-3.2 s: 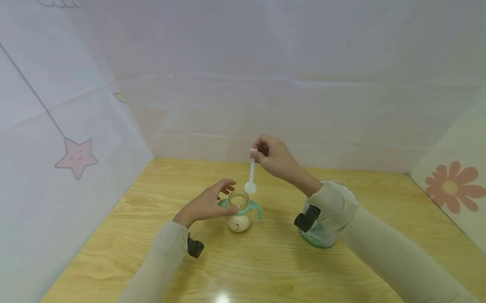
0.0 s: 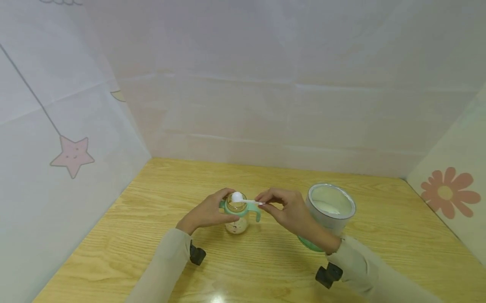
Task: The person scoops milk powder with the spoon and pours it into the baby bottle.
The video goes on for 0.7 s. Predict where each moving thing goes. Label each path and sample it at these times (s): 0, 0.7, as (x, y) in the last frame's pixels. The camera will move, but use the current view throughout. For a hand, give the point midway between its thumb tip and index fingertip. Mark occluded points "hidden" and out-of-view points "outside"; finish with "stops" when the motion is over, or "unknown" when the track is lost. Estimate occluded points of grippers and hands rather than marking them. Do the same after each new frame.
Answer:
white plastic measuring spoon: (247, 200) (255, 193)
right hand: (265, 208) (275, 200)

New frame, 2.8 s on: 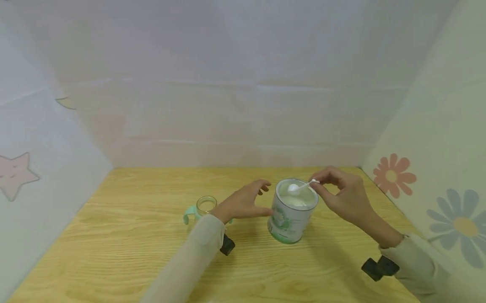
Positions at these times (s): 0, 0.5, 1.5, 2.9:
white plastic measuring spoon: (301, 186) (298, 189) (289, 193) (293, 195)
left hand: (278, 199) (286, 199) (290, 201) (290, 201)
right hand: (318, 187) (312, 185) (299, 190) (301, 187)

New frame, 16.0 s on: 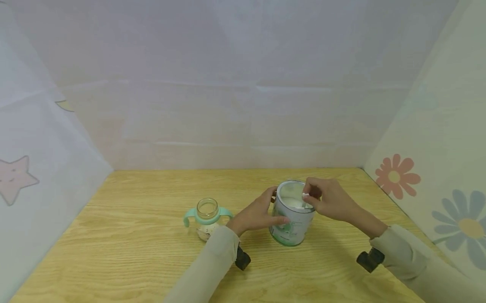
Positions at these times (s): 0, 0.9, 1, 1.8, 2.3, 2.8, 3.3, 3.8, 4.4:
white plastic measuring spoon: (304, 203) (305, 197) (305, 197) (305, 197) (305, 198) (305, 197) (304, 199) (305, 193) (306, 187)
right hand: (310, 200) (314, 186) (314, 185) (315, 184) (313, 186) (315, 182) (313, 186) (313, 176) (314, 166)

